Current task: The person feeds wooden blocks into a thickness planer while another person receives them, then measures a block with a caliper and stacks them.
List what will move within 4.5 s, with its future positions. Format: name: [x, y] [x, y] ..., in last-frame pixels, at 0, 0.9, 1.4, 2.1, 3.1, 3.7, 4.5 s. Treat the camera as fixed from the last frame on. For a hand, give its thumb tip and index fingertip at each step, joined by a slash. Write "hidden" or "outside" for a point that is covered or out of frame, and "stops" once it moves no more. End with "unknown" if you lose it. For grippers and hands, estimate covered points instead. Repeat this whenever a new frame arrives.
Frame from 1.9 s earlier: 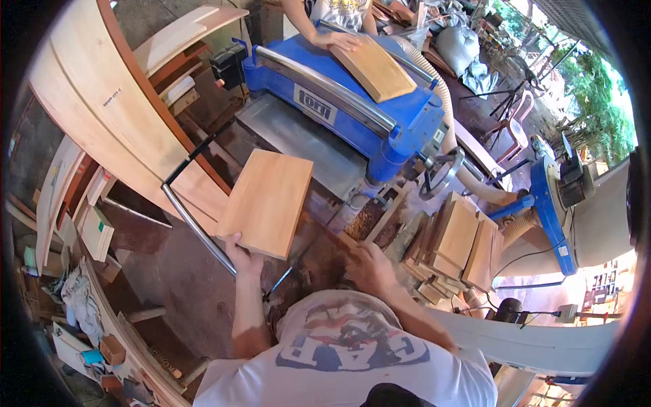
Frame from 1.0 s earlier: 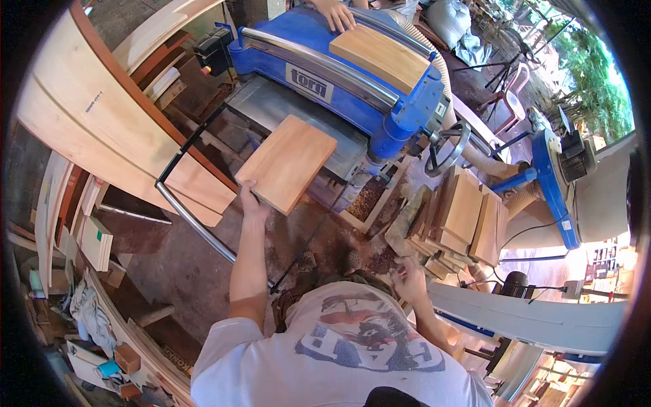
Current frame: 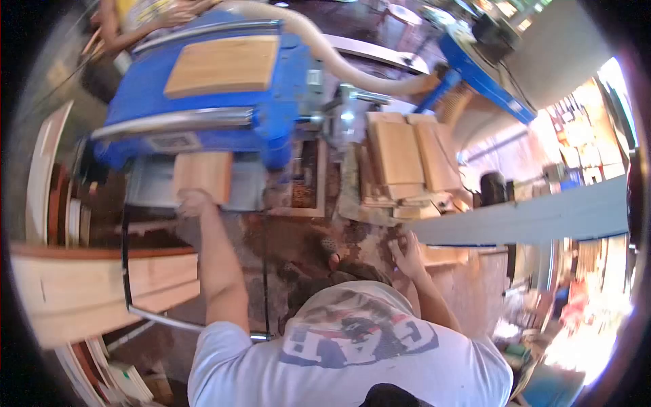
light brown wooden block: [202, 173] [215, 164] [215, 164] hidden hidden hidden hidden
wooden block with a dark crack: [437, 156] [445, 159] [405, 236] [175, 314] [188, 204] [192, 178] [225, 48]
left hand: [181, 189]/[176, 208] [259, 286]/[238, 286] [351, 252]/[338, 221] [208, 349]/[192, 343] [176, 236]/[179, 231] [170, 197]/[171, 216] [259, 287]/[238, 289]
right hand: [394, 243]/[401, 233] [455, 183]/[450, 182] [470, 241]/[460, 219] [327, 258]/[327, 255] [360, 269]/[359, 265] [383, 255]/[387, 250] [411, 176]/[427, 179]

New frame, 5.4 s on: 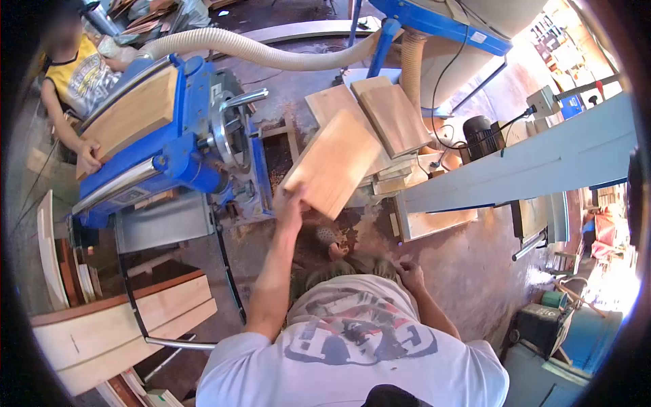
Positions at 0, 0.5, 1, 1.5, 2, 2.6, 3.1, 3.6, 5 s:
yellowish wooden block: [332, 163] [217, 279] [169, 242] [160, 217] [160, 209] [158, 205] hidden hidden hidden
short tan wooden block: [395, 119] [395, 119] [395, 119] [395, 119] [395, 119] [393, 117] [393, 117] [398, 115] [162, 262]
left hand: [303, 184]/[295, 178] [186, 316]/[195, 303] [157, 279]/[162, 274] [141, 229]/[143, 246] [165, 217]/[155, 226] [226, 336]/[220, 351] [224, 329]/[209, 340] [219, 321]/[206, 323] [172, 286]/[172, 282]
right hand: [396, 264]/[400, 261] [336, 230]/[340, 226] [350, 242]/[352, 238] [368, 257]/[372, 256] [382, 192]/[388, 194] [403, 139]/[405, 147] [406, 142]/[409, 150] [420, 133]/[419, 138] [204, 303]/[207, 297]

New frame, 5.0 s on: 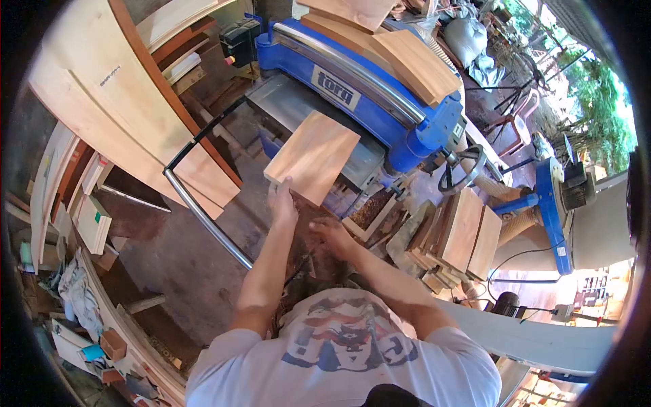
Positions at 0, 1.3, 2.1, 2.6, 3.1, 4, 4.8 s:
short tan wooden block: [312, 157] [329, 125] [344, 119] [344, 119] hidden hidden hidden
long pinkish wooden block: [460, 229] [460, 229] [470, 233] [438, 273] [366, 211] [310, 131] [333, 119]
left hand: [289, 179]/[285, 175] [309, 116]/[288, 126] [333, 250]/[314, 241] [403, 259]/[398, 250] [322, 272]/[331, 243] [269, 132]/[258, 140] [280, 202]/[262, 208]
right hand: [314, 224]/[311, 222] [439, 256]/[444, 256] [465, 261]/[459, 258] [472, 307]/[460, 297] [398, 269]/[384, 256] [398, 272]/[400, 264] [476, 268]/[465, 269]

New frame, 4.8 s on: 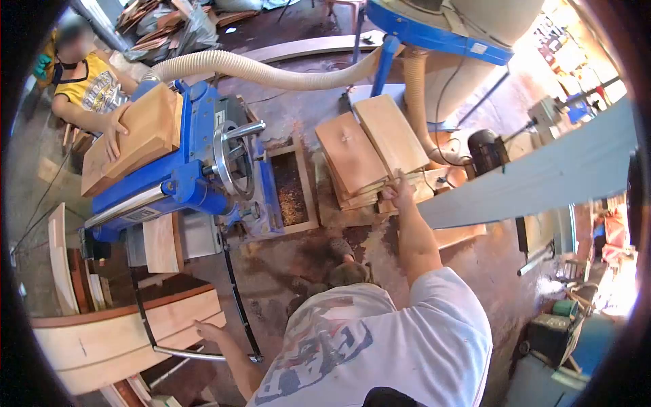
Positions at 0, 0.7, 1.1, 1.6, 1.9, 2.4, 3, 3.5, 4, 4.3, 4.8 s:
long pale wooden block: [392, 135] [418, 147] [308, 254] [185, 311] [169, 295] [161, 268] [155, 261] [156, 253] [161, 245] [157, 235] [157, 235]
left hand: [193, 317]/[196, 323] [253, 289]/[242, 284] [240, 270]/[255, 266] [198, 349]/[199, 343] [183, 325]/[182, 322] [170, 296]/[172, 298] [163, 282]/[166, 286] [162, 269]/[167, 277] [164, 259]/[165, 261] [164, 272]/[174, 269] [229, 313]/[223, 313]
right hand: [400, 170]/[394, 179] [451, 176]/[448, 178] [392, 253]/[380, 249] [216, 279]/[218, 274] [251, 284]/[250, 275] [296, 282]/[299, 269] [316, 258]/[321, 250] [339, 252]/[341, 250] [336, 220]/[341, 218] [352, 186]/[353, 193] [364, 184]/[365, 189]

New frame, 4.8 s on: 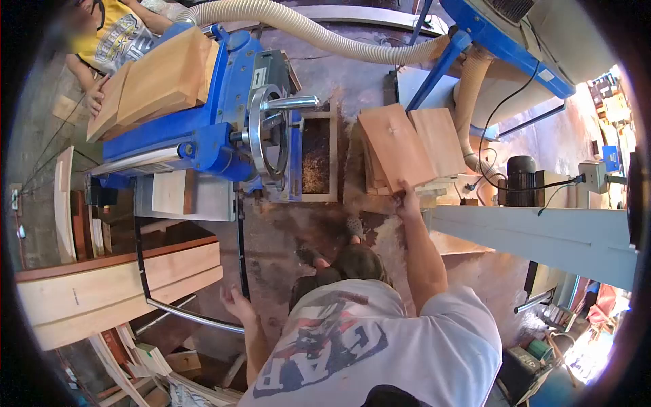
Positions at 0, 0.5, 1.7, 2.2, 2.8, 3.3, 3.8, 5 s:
reddish wooden block with a knot: [397, 147] [316, 281] [162, 298] [169, 219] [165, 206] [174, 195] [95, 101] [95, 101]
short pinkish wooden block: [438, 141] [438, 141] [438, 141] [438, 141] [438, 141] [438, 141] [438, 141] [372, 224]
left hand: [233, 286]/[225, 284] [275, 259]/[274, 246] [167, 315]/[172, 308] [162, 241]/[173, 241] [158, 225]/[169, 234] [166, 208]/[166, 223] [204, 289]/[204, 291] [291, 273]/[295, 262]
right hand: [401, 181]/[400, 185] [394, 290]/[386, 275] [195, 270]/[200, 249] [291, 278]/[297, 260] [338, 249]/[348, 232] [348, 225]/[363, 210] [437, 173]/[449, 180] [393, 246]/[382, 251]

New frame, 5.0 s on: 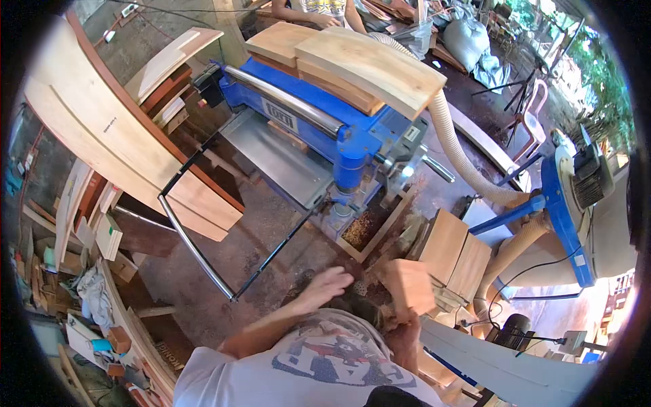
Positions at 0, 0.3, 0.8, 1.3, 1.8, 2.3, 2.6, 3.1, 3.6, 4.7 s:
short pinkish wooden block: [409, 287] [336, 250] [256, 181] [280, 156] [292, 149] [292, 149] [292, 149] [292, 149] hidden hidden
orange-tan wooden block: [442, 245] [442, 245] [442, 245] [442, 245] [442, 245] [444, 246] [447, 248] [419, 281] [256, 205] [281, 155]
left hand: [345, 276]/[343, 272] [299, 281]/[289, 257] [239, 202]/[239, 198] [257, 156]/[249, 167] [265, 169]/[251, 186] [245, 286]/[225, 285] [247, 287]/[228, 282] [307, 257]/[303, 247] [225, 224]/[230, 219] [266, 158]/[263, 171]
right hand: [415, 311]/[404, 310] [330, 308]/[330, 306] [276, 260]/[288, 249] [385, 309]/[396, 305] [437, 284]/[434, 291] [430, 254]/[422, 253] [429, 262]/[421, 261] [438, 313]/[437, 308] [316, 239]/[318, 235] [393, 310]/[399, 313]

